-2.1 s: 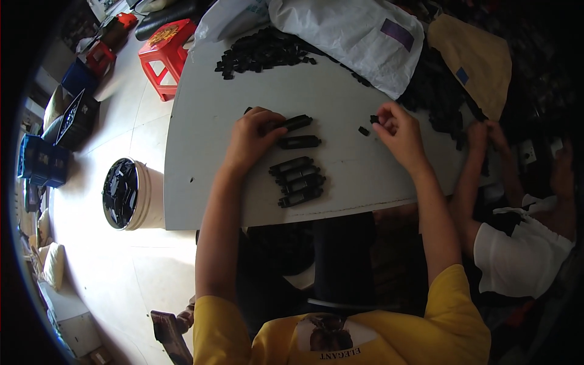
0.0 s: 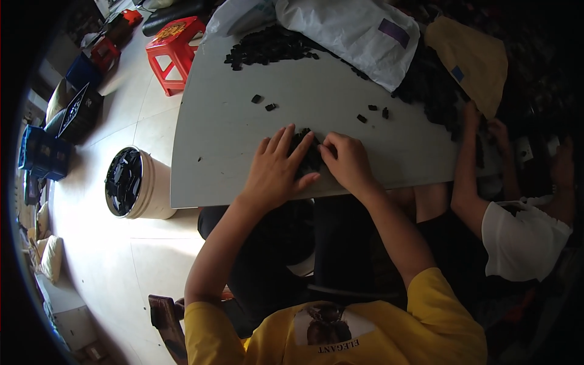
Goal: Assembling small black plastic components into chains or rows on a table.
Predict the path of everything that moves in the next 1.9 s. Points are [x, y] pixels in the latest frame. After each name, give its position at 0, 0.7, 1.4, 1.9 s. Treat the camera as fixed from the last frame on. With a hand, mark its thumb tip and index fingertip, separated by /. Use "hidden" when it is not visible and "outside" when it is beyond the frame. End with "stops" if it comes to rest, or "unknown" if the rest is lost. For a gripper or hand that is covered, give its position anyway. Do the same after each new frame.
small black plastic clip: [361, 119] [322, 132] hidden hidden
left hand: [316, 173]/[305, 131] [313, 187]/[319, 154] [316, 186]/[322, 155] [316, 184]/[322, 156]
right hand: [320, 145]/[328, 149] [327, 131]/[326, 125] [334, 144]/[321, 137] [380, 110]/[377, 103]

